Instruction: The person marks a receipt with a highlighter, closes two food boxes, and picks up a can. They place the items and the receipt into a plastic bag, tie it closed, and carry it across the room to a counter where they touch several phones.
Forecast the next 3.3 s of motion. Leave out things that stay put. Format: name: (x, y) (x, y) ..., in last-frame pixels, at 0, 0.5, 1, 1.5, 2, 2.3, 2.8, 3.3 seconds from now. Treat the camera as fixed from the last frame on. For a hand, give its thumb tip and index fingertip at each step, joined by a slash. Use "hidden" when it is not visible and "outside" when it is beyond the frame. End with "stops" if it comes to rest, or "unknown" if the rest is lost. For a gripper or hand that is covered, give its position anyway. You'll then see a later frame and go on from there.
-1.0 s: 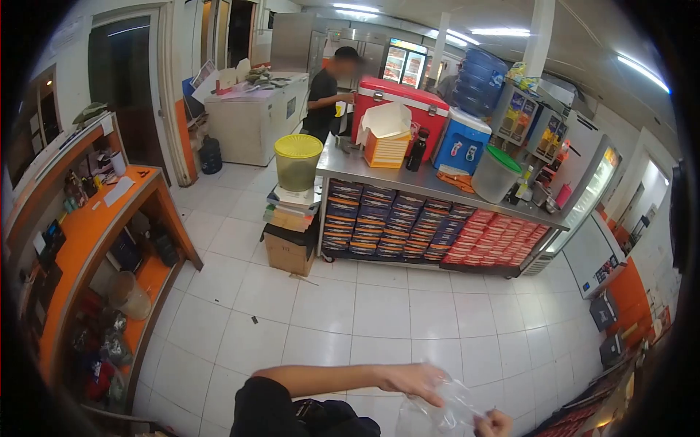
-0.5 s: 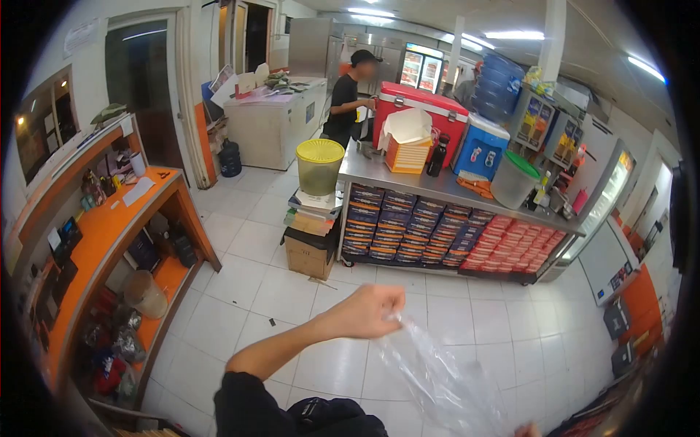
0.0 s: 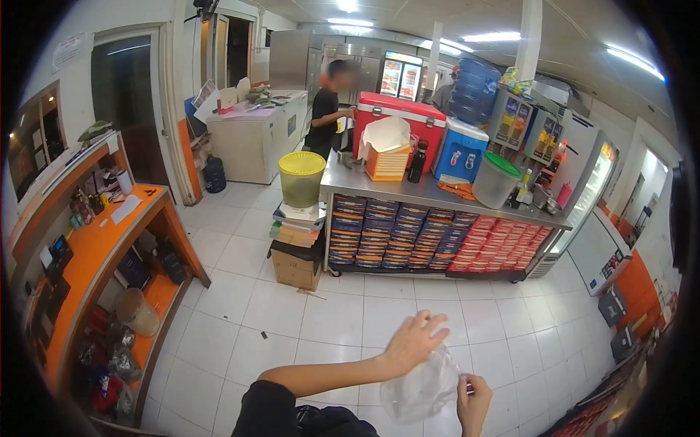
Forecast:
clear plastic bag: (421, 388) (403, 405) (339, 398) (233, 343) (237, 249) (220, 208) (215, 155) (245, 132)
left hand: (430, 347)/(444, 327) (376, 396)/(376, 399) (339, 413)/(313, 385) (215, 341)/(217, 340) (212, 259)/(222, 273) (194, 233)/(198, 238) (206, 155)/(208, 153) (237, 132)/(241, 134)
right hand: (456, 387)/(471, 370) (438, 411)/(434, 410) (360, 383)/(347, 391) (236, 330)/(230, 345) (276, 212)/(260, 218) (231, 176)/(231, 184) (242, 157)/(245, 158) (244, 130)/(243, 132)

